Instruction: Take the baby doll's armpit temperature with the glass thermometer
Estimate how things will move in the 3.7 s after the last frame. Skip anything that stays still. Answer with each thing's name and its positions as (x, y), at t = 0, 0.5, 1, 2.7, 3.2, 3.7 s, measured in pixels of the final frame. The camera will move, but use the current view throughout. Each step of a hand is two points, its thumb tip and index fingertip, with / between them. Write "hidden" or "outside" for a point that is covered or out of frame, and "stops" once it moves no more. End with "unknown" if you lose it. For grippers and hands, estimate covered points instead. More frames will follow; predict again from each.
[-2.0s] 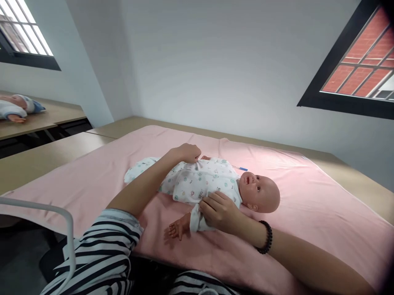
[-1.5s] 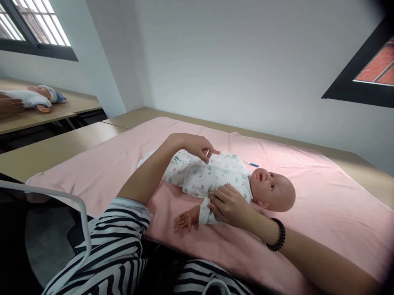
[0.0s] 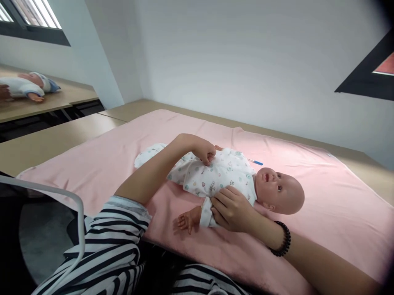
left hand: (208, 166)/(206, 162) (209, 166)/(206, 161) (209, 166)/(205, 161) (208, 169)/(209, 166) (210, 168)/(211, 163) (217, 168)/(214, 161)

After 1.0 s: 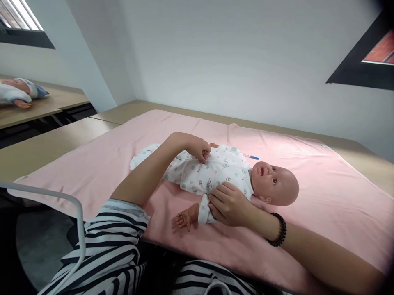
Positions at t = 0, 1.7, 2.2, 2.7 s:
left hand: (205, 164)/(201, 160) (204, 167)/(205, 164) (206, 166)/(207, 161) (212, 165)/(210, 159)

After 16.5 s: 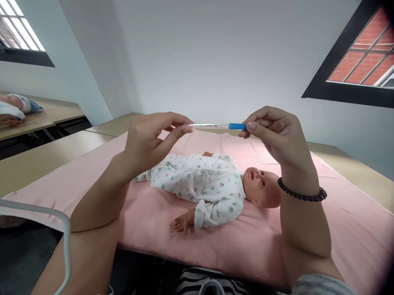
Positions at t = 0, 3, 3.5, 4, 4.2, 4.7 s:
glass thermometer with blue end: (217, 126) (371, 83) (250, 126) (362, 89) (252, 120) (319, 98)
right hand: (248, 126)/(246, 126) (312, 101)/(300, 104) (271, 121)/(276, 122) (303, 107)/(299, 110) (280, 120)/(284, 120) (299, 112)/(298, 114)

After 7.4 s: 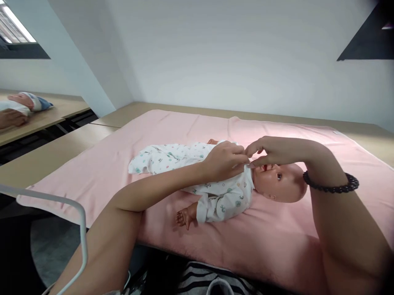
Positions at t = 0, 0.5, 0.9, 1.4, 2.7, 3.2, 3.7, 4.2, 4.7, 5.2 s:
white patterned baby onesie: (203, 168) (201, 171) (198, 169) (198, 171) (196, 178) (194, 180) (194, 181) (198, 176) (197, 177) (194, 177)
left hand: (242, 162)/(245, 165) (240, 162)/(237, 161) (243, 164)/(238, 161) (243, 160)/(237, 163) (221, 160)/(222, 165) (216, 152)/(220, 159) (216, 158)/(215, 169) (211, 156)/(214, 158) (209, 161)/(207, 162) (204, 152)/(206, 156)
right hand: (252, 167)/(251, 168) (245, 165)/(248, 166) (248, 166)/(253, 165) (247, 164)/(257, 161) (234, 160)/(233, 162) (230, 160)/(236, 163) (235, 157)/(245, 159) (235, 154)/(238, 160) (233, 157)/(229, 157) (218, 156)/(217, 166)

